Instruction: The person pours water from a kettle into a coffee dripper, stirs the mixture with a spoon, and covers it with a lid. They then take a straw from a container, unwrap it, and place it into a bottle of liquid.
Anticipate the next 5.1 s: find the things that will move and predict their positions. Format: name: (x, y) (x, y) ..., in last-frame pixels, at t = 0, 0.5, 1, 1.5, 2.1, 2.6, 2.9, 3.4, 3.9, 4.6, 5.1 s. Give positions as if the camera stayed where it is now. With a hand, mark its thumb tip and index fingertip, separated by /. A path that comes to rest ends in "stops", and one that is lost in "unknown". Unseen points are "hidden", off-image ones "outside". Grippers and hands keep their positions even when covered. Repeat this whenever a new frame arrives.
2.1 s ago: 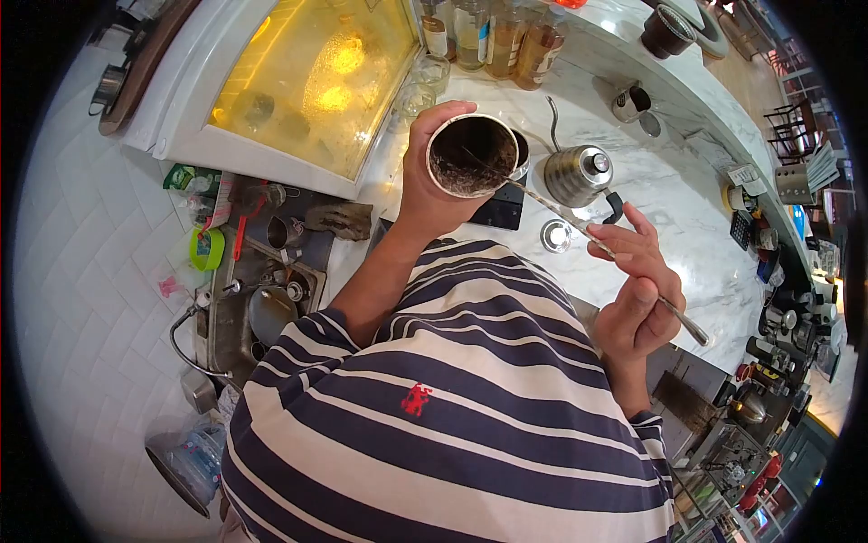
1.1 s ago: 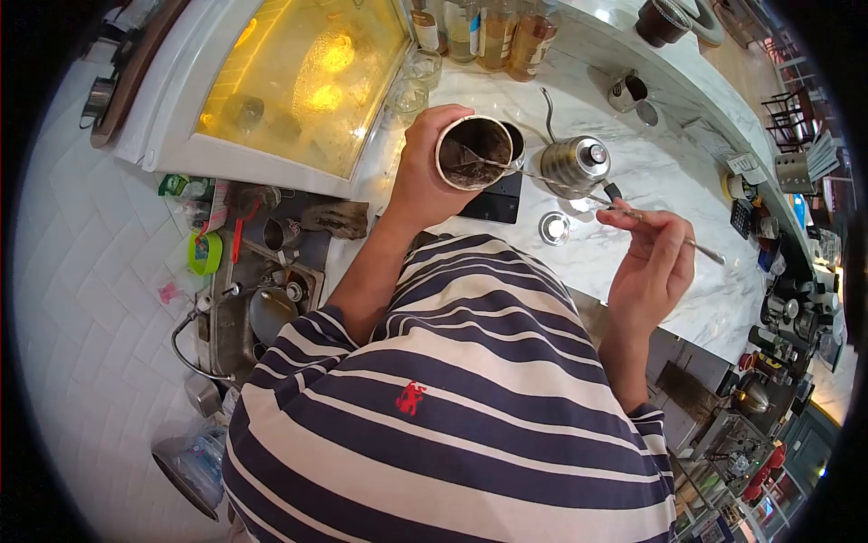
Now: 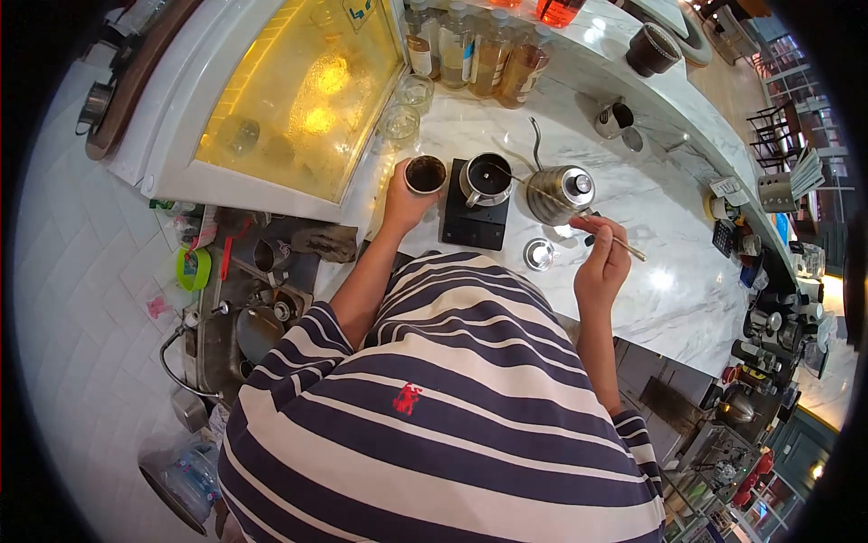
long metal bar spoon: (553, 200) (547, 204) (543, 201) (541, 207) (529, 214) (532, 214) (532, 212) (523, 217) (529, 207) (560, 228) (573, 221)
left hand: (443, 193)/(416, 160) (430, 206)/(402, 166) (469, 217)/(460, 199) (470, 207)/(466, 201) (470, 206)/(467, 203) (469, 207)/(469, 204) (469, 210)/(469, 203) (470, 208)/(470, 202) (470, 209)/(470, 203) (415, 215)/(398, 197) (434, 199)/(412, 162)
right hand: (604, 227)/(585, 220) (582, 229)/(568, 222) (569, 227)/(563, 220) (561, 231)/(556, 224) (550, 231)/(543, 224) (555, 235)/(548, 229) (552, 231)/(547, 226) (547, 235)/(542, 230) (547, 227)/(541, 225) (607, 263)/(593, 250) (644, 267)/(621, 253)

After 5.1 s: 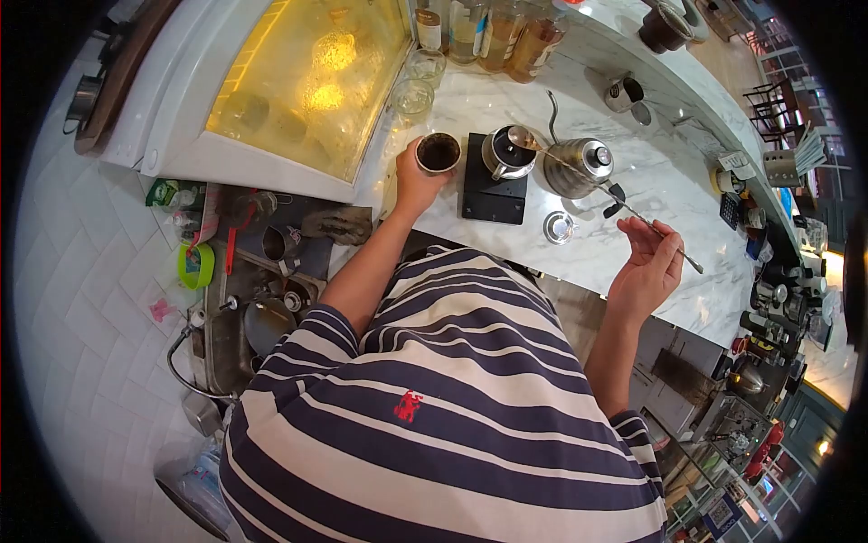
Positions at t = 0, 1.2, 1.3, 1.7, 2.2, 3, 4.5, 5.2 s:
white paper cup with coffee grounds: (437, 153) (682, 209) (677, 203) (665, 183) (652, 162) stops
long metal bar spoon: (605, 191) (733, 198) (728, 187) (703, 156) (683, 131) (680, 132) (684, 142) (705, 182)
left hand: (451, 174)/(427, 138) (675, 229)/(674, 187) (673, 221)/(670, 183) (665, 198)/(657, 165) (653, 175)/(642, 146) (648, 236)/(633, 201) (629, 242)/(617, 221) (618, 247)/(608, 225)
right hand: (676, 236)/(654, 223) (754, 191)/(742, 187) (742, 182)/(732, 179) (712, 149)/(703, 152) (692, 121)/(685, 125) (690, 158)/(686, 152) (688, 137)/(680, 138) (725, 190)/(714, 186)

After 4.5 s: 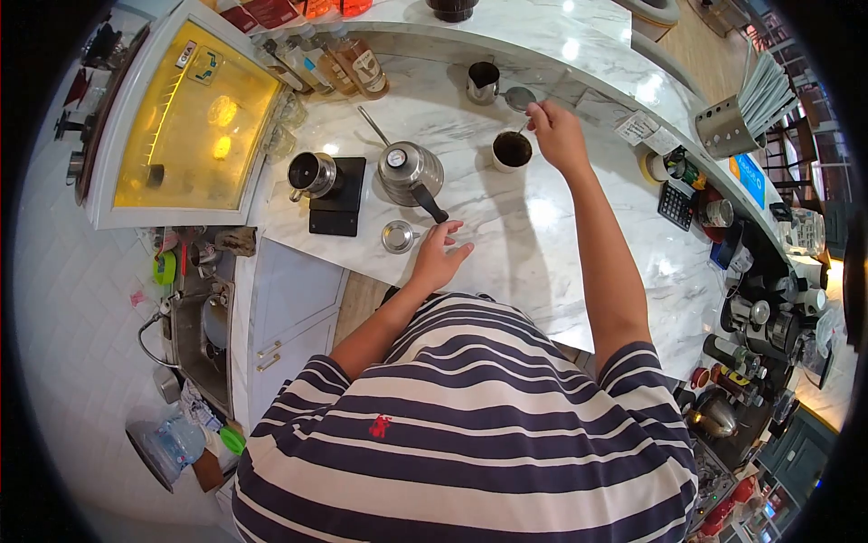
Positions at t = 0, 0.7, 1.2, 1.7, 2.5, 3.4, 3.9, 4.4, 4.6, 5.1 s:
long metal bar spoon: (534, 115) (579, 161) (528, 83) (499, 91) (479, 88) (479, 88) (479, 88) hidden hidden hidden
round steel dripper lid: (397, 236) (397, 236) (397, 236) (397, 236) (397, 236) (394, 241) (386, 269) (305, 176) (304, 176) (307, 169)
left hand: (470, 248)/(458, 225) (461, 254)/(452, 230) (452, 249)/(440, 226) (449, 243)/(436, 225) (421, 268)/(409, 249) (312, 283)/(307, 267) (304, 277)/(303, 261) (292, 283)/(288, 265) (287, 281)/(277, 259) (288, 281)/(277, 258)
right hand: (529, 106)/(529, 113) (609, 167)/(592, 164) (531, 78)/(524, 80) (491, 87)/(493, 84) (509, 157)/(521, 144) (375, 261)/(388, 232) (383, 282)/(382, 264) (307, 191)/(295, 175) (305, 196)/(293, 176) (299, 189)/(300, 165)

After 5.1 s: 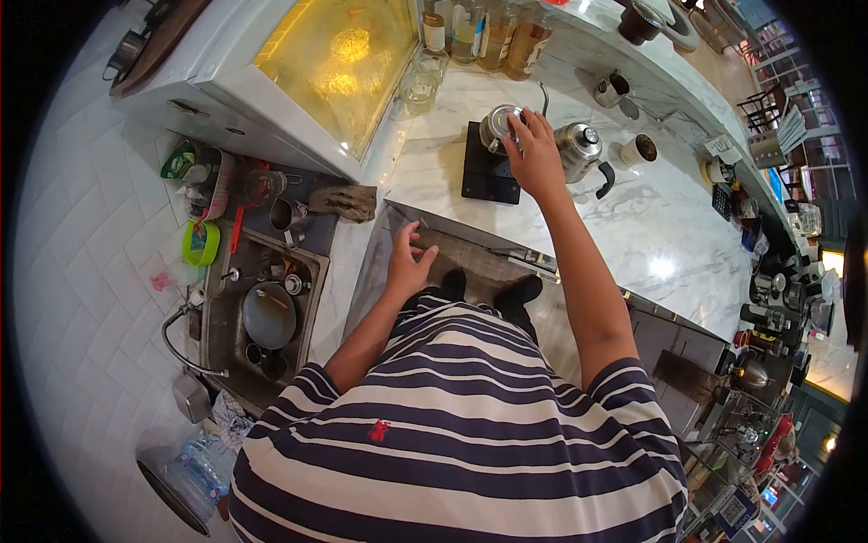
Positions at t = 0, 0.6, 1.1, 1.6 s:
right hand: (506, 139)/(513, 116) (492, 136)/(510, 110) (490, 131)/(509, 114) (487, 129)/(511, 103)

